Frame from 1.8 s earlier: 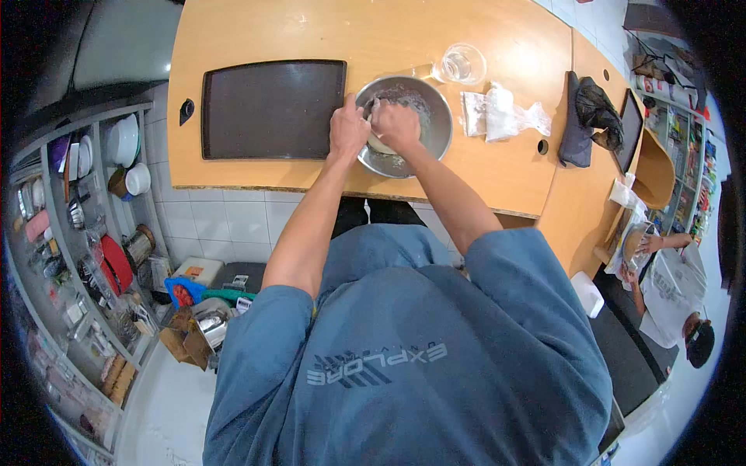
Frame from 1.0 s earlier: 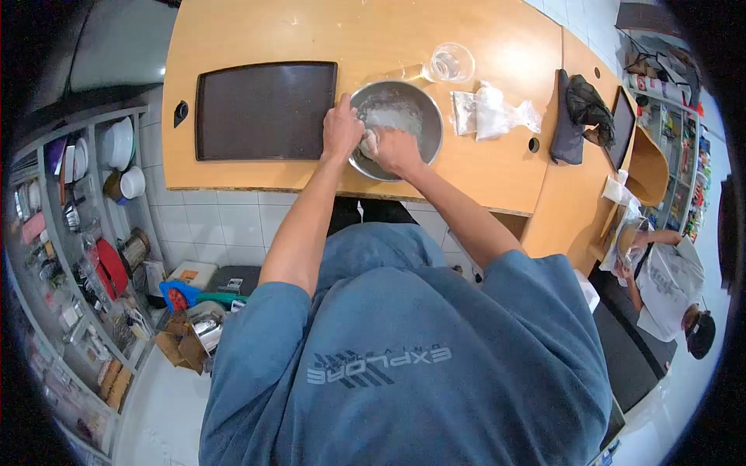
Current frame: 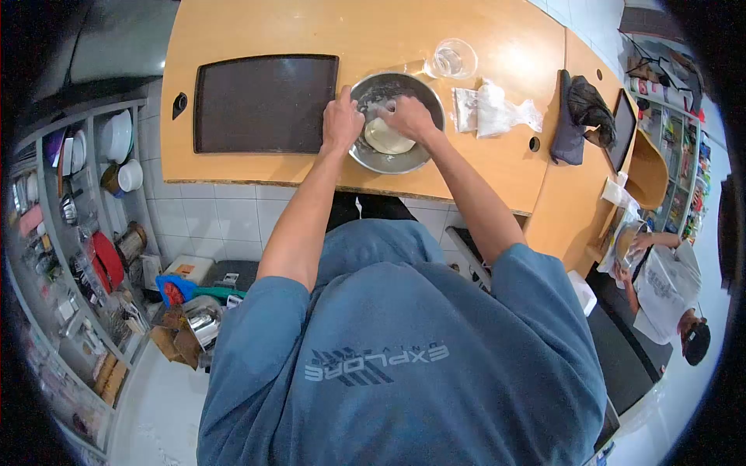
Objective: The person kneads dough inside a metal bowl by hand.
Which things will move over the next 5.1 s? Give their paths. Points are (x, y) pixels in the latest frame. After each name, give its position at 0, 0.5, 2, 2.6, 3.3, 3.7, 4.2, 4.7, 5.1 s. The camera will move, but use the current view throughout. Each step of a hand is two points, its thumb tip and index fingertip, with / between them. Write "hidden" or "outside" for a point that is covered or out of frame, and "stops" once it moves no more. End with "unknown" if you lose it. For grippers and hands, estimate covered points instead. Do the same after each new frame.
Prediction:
pale dough ball: (387, 135) (373, 146) (377, 137) (381, 141) (367, 140) (384, 136) (382, 143) (375, 142) (374, 139)
left hand: (357, 107)/(350, 92) (358, 106)/(354, 98) (357, 110)/(352, 100) (358, 110)/(354, 100) (350, 113)/(359, 95) (353, 110)/(359, 96) (355, 113)/(363, 95) stops
right hand: (378, 108)/(392, 116) (364, 141)/(379, 132) (388, 144)/(376, 120) (372, 114)/(378, 116) (362, 125)/(371, 117) (370, 133)/(373, 119) (376, 125)/(393, 124) (373, 133)/(384, 127) (373, 115)/(384, 112)

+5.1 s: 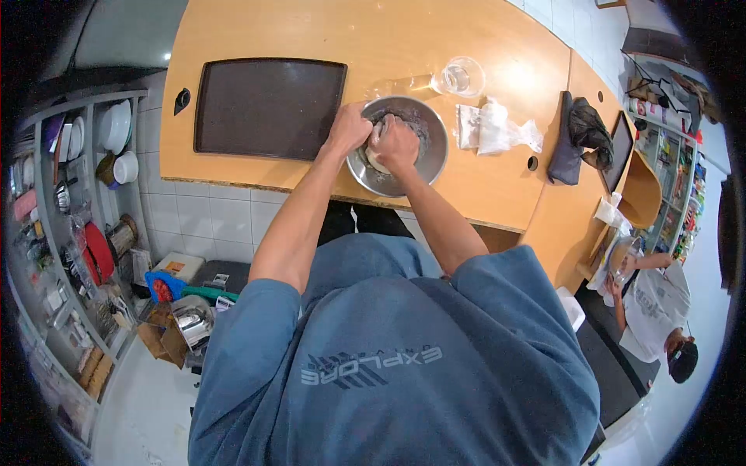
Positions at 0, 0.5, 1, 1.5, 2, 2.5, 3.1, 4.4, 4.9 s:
pale dough ball: (377, 151) (386, 164) (374, 152) (382, 150) (382, 153) (376, 160) (375, 157) (370, 157) (380, 159)
left hand: (365, 118)/(374, 104) (365, 122)/(374, 105) (365, 121)/(373, 108) (357, 119)/(362, 108) (356, 122)/(362, 109) (362, 126)/(369, 113) (361, 125)/(368, 114) (362, 129)/(368, 119) (362, 131)/(365, 122)
right hand: (378, 127)/(389, 124) (380, 133)/(389, 132) (374, 140)/(383, 143) (375, 113)/(385, 129) (374, 161)/(381, 137) (372, 160)/(379, 144) (365, 135)/(373, 132) (375, 140)/(381, 145) (379, 123)/(389, 136)

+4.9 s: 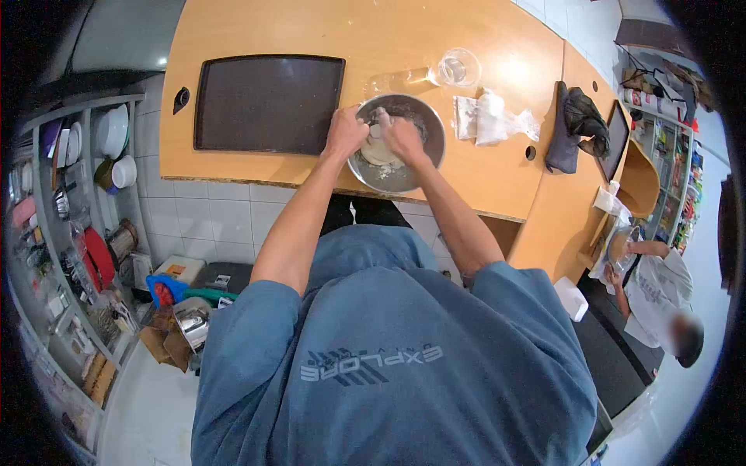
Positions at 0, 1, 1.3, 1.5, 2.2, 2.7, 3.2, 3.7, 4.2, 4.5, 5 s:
pale dough ball: (380, 150) (370, 151) (373, 147) (382, 148) (388, 152) (380, 146) (383, 155) (370, 150) (374, 136) (387, 138) (380, 140)
left hand: (362, 123)/(365, 114) (364, 118)/(366, 111) (364, 116)/(369, 108) (366, 117)/(371, 105) (362, 120)/(369, 107) (355, 117)/(357, 104) stops
right hand: (379, 115)/(388, 128) (370, 131)/(379, 137) (378, 112)/(383, 127) (380, 115)/(384, 127) (390, 158)/(388, 139) (381, 156)/(376, 135) (372, 130)/(380, 127) (368, 142)/(378, 136) (366, 127)/(379, 123) (374, 134)/(389, 123) (370, 133)/(387, 125)

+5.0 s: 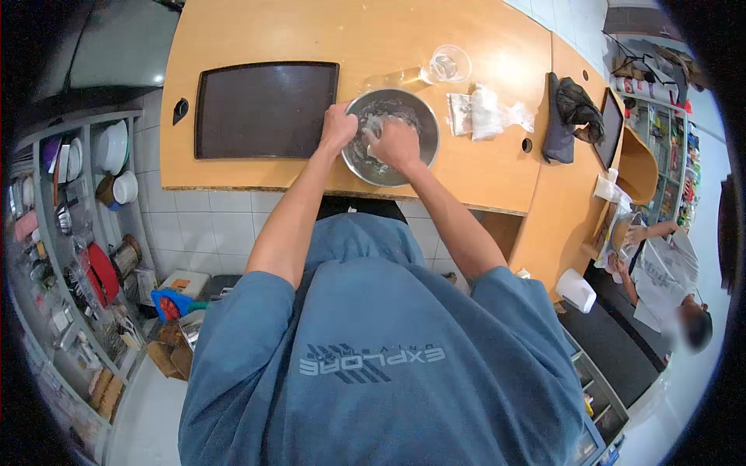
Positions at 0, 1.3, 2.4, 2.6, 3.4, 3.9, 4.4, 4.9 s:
pale dough ball: (378, 140) (384, 141) (376, 142) (377, 143) (373, 137) (377, 144) (385, 153) (372, 145)
right hand: (367, 133)/(383, 125) (386, 116)/(391, 119) (374, 155)/(378, 135) (373, 151)/(377, 133) (371, 132)/(380, 130) (373, 116)/(381, 120) (378, 119)/(389, 132) (369, 136)/(378, 138)

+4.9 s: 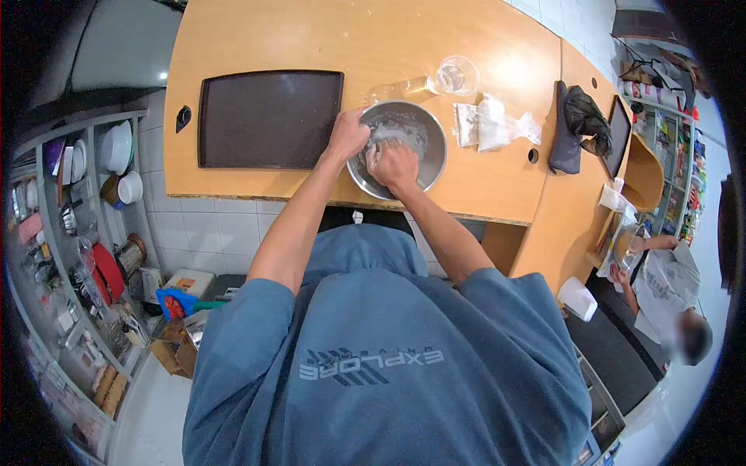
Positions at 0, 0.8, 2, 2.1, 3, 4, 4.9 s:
right hand: (373, 148)/(383, 150) (377, 132)/(386, 137) (371, 132)/(385, 133) (369, 142)/(384, 134) (369, 140)/(376, 134) (372, 150)/(388, 135) (365, 131)/(374, 124)

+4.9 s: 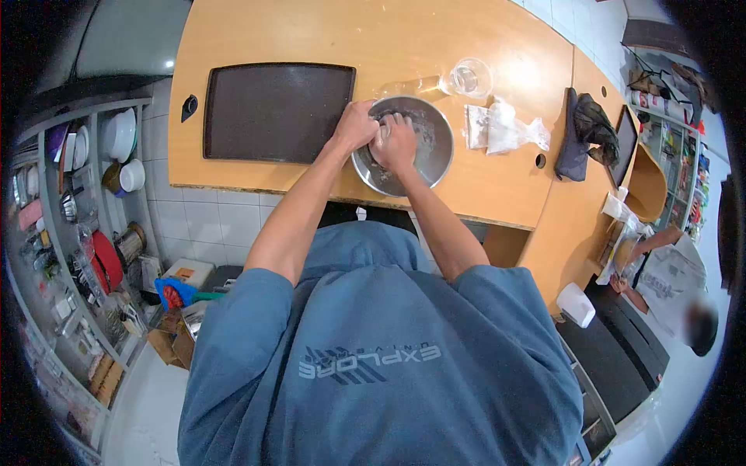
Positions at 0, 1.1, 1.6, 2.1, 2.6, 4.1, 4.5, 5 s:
right hand: (375, 129)/(384, 122) (384, 142)/(399, 135) (382, 122)/(393, 126) (385, 143)/(392, 138) (378, 128)/(386, 135) (381, 125)/(390, 118) (387, 115)/(393, 119) (377, 146)/(385, 145)

